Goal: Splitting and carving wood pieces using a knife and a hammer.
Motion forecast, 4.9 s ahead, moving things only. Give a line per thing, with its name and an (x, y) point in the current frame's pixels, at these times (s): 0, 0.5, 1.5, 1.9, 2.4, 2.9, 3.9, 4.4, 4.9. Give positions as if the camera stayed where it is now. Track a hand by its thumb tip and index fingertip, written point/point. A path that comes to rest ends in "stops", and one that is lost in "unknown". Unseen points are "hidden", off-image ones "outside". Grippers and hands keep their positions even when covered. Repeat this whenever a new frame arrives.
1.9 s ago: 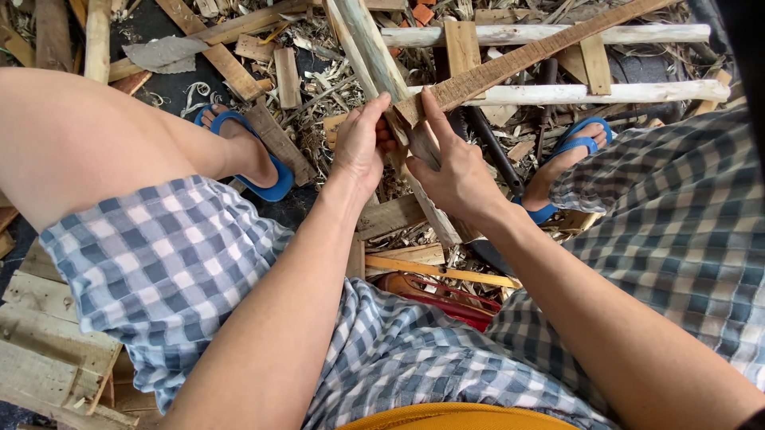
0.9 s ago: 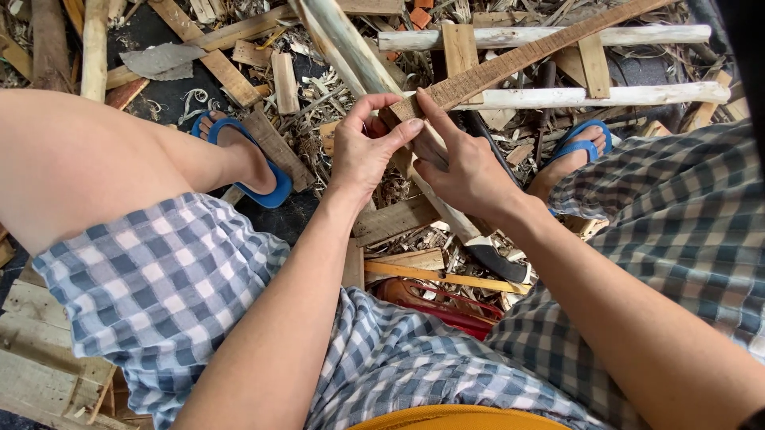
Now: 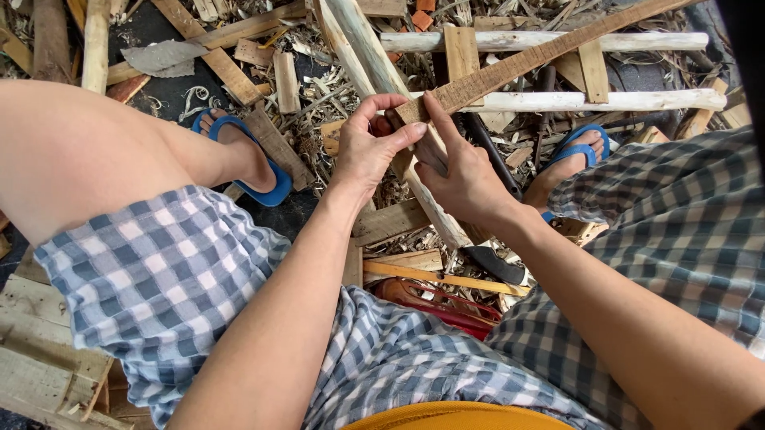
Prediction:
left hand: (432, 129)/(409, 101) (428, 127)/(408, 102) (421, 129)/(405, 104) (423, 143)/(405, 103) (418, 143)/(404, 108) (384, 109)/(379, 104) (392, 106)/(387, 103) (411, 116)/(396, 98) (425, 130)/(408, 96)
right hand: (423, 172)/(430, 98) (426, 170)/(429, 97) (426, 174)/(421, 98) (426, 171)/(423, 101) (425, 173)/(426, 112) (422, 176)/(425, 112) (417, 171)/(423, 108) (412, 171)/(416, 105) (412, 172)/(415, 106)

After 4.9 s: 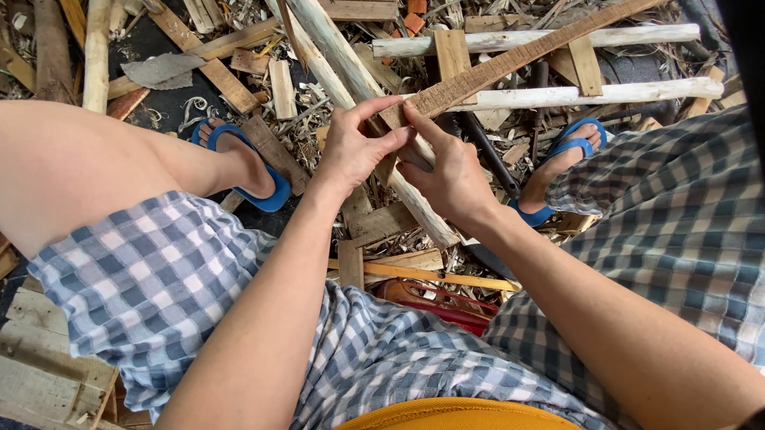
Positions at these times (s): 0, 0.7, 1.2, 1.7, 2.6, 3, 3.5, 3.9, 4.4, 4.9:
left hand: (416, 131)/(399, 98) (409, 124)/(398, 93) (411, 119)/(398, 87) (408, 136)/(373, 91) (402, 115)/(389, 92) (402, 113)/(387, 89) (342, 129)/(334, 98) (340, 105)/(340, 87) (369, 96)/(366, 94) (378, 108)/(375, 96)
right hand: (404, 172)/(404, 107) (405, 165)/(400, 97) (404, 161)/(404, 95) (404, 162)/(403, 94) (408, 162)/(406, 93) (408, 160)/(405, 92) (409, 158)/(405, 92) (406, 160)/(405, 97) stops

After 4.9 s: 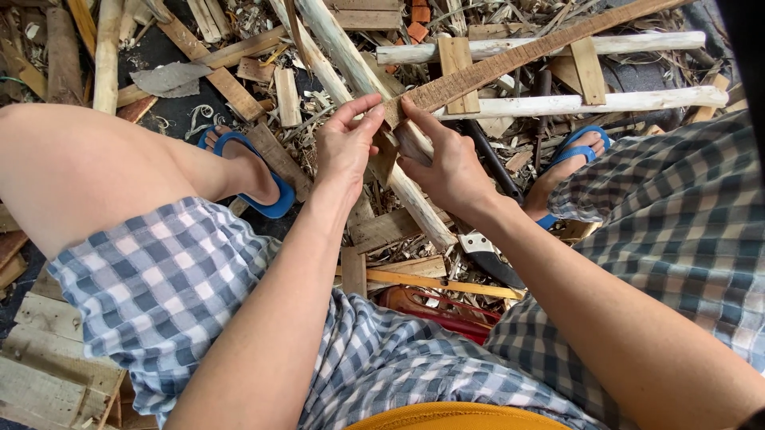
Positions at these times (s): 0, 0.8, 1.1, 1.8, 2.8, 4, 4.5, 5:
left hand: (381, 110)/(378, 99) (380, 105)/(376, 95) (378, 102)/(375, 93) (382, 100)/(378, 88) (401, 119)/(386, 88) (377, 112)/(367, 91) (335, 130)/(324, 101) (330, 73)/(330, 62)

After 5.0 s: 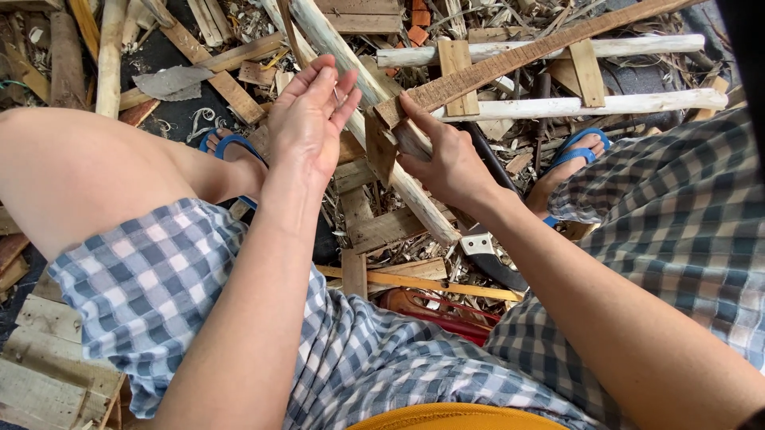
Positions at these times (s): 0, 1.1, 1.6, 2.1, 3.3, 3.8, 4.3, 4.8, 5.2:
long brown wooden slat: (531, 53) (520, 50) (518, 46) (512, 47) (517, 45) (520, 49) (519, 49) stops
small metal nail: (330, 67) (389, 84) (390, 88) (385, 83) (381, 87) (389, 93) (387, 91) (385, 84) (373, 80)
left hand: (328, 72)/(328, 61) (383, 88)/(390, 79) (388, 95)/(392, 85) (381, 87)/(386, 78) (376, 91)/(380, 88) (386, 94)/(390, 92) (384, 95)/(390, 91) (384, 88)/(386, 88) (371, 84)/(373, 83)

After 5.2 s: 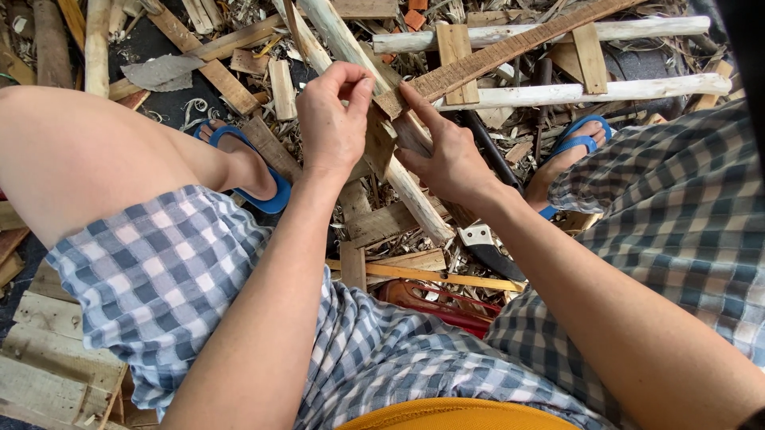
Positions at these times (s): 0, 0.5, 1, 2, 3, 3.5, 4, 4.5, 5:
long brown wooden slat: (514, 47) (513, 47) (515, 47) (516, 47) (526, 39) (515, 43) (481, 45) (427, 56) (425, 60)
frame of two pale poles with crosspieces: (365, 88) (365, 89) (366, 89) (362, 91) (364, 84) (369, 84) (387, 92) (387, 103) (389, 109)
small metal nail: (372, 79) (364, 88) (363, 88) (390, 90) (396, 93) (399, 95) (402, 83) (381, 81) (383, 82)
left hand: (370, 82)/(372, 82) (367, 94)/(366, 92) (369, 94)/(368, 95) (387, 93)/(386, 95) (395, 102)/(396, 101) (396, 101)/(398, 99) (402, 93)/(400, 85) (385, 93)/(378, 82) (387, 93)/(380, 82)
right hand: (408, 160)/(404, 83) (408, 159)/(405, 82) (409, 160)/(405, 84) (406, 163)/(403, 87) (410, 162)/(407, 89) (426, 131)/(446, 76) (521, 161)/(529, 152) (512, 148)/(523, 139) (504, 145)/(521, 125)

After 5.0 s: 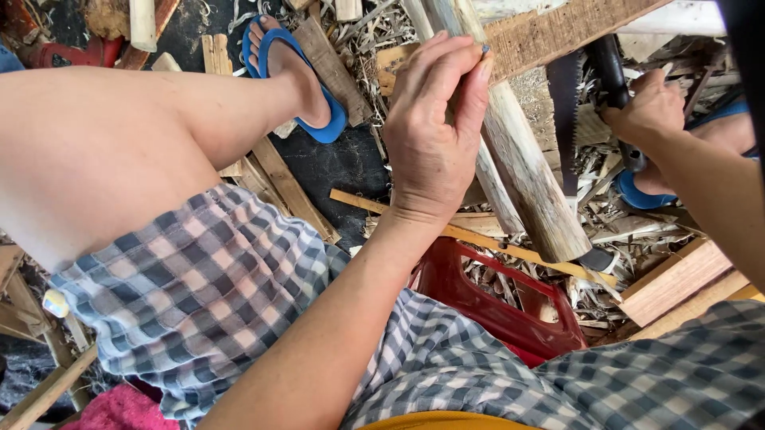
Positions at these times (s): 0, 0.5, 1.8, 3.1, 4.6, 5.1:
long brown wooden slat: (574, 24) (643, 21) (736, 15) (763, 21) outside outside
frame of two pale poles with crosspieces: (484, 98) (487, 91) (444, 79) (457, 70) (469, 72) (459, 72)
small metal nail: (485, 50) (500, 53) (508, 67) (515, 70) (426, 25) (430, 33)
left hand: (487, 70)/(480, 49) (494, 72)/(498, 53) (505, 67)/(493, 75) (517, 78)/(503, 83) (446, 38)/(445, 31) (441, 42)/(445, 49)
right hand: (612, 115)/(647, 90) (608, 123)/(635, 102) (504, 192)/(517, 149) (486, 186)/(519, 123) (549, 47)/(534, 83) (550, 43)/(532, 83)

